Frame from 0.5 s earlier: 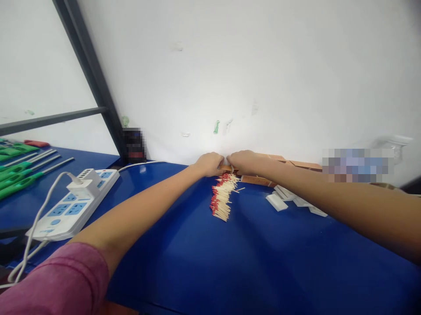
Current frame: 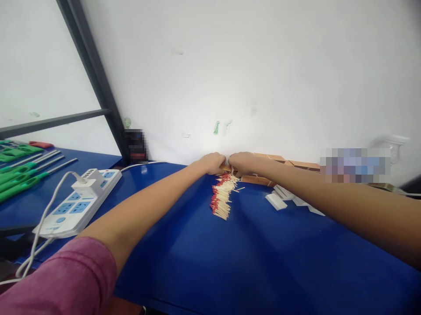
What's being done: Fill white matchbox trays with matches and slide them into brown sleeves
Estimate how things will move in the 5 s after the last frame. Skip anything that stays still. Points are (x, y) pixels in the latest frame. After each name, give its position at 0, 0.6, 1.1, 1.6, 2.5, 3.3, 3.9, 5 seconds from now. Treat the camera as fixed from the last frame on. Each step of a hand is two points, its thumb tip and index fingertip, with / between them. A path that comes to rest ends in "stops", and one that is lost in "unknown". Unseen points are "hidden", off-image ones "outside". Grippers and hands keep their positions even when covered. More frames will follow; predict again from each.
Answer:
brown matchbox sleeve: hidden (202, 175) (196, 183) (196, 183) (196, 183) (197, 191) (201, 197) (199, 190)
brown matchbox sleeve: hidden (225, 170) (224, 169) (215, 172) (197, 177) (196, 185) (200, 192) (199, 184)
small stack of brown sleeves: hidden (252, 208) (254, 208) (254, 208) (254, 208) (260, 204) (255, 205) (262, 198)
brown matchbox sleeve: hidden (237, 172) (235, 171) (240, 178) (253, 196) (262, 200) (253, 200) (237, 211)
right hand: (238, 175)/(236, 171) (256, 216)/(247, 200) (234, 174)/(235, 168) (233, 177)/(231, 170) (261, 203)/(258, 192) (262, 208)/(261, 205) (254, 208)/(249, 194) (234, 217)/(238, 211)

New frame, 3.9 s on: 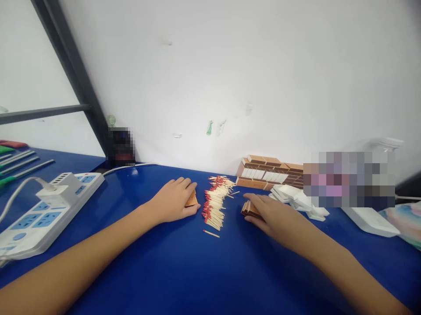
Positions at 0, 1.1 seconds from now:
small stack of brown sleeves: (250, 212) (259, 208)
brown matchbox sleeve: (249, 207) (231, 223)
left hand: (198, 205)/(196, 186) (231, 240)/(232, 207)
right hand: (249, 215)/(243, 199) (227, 228)/(232, 220)

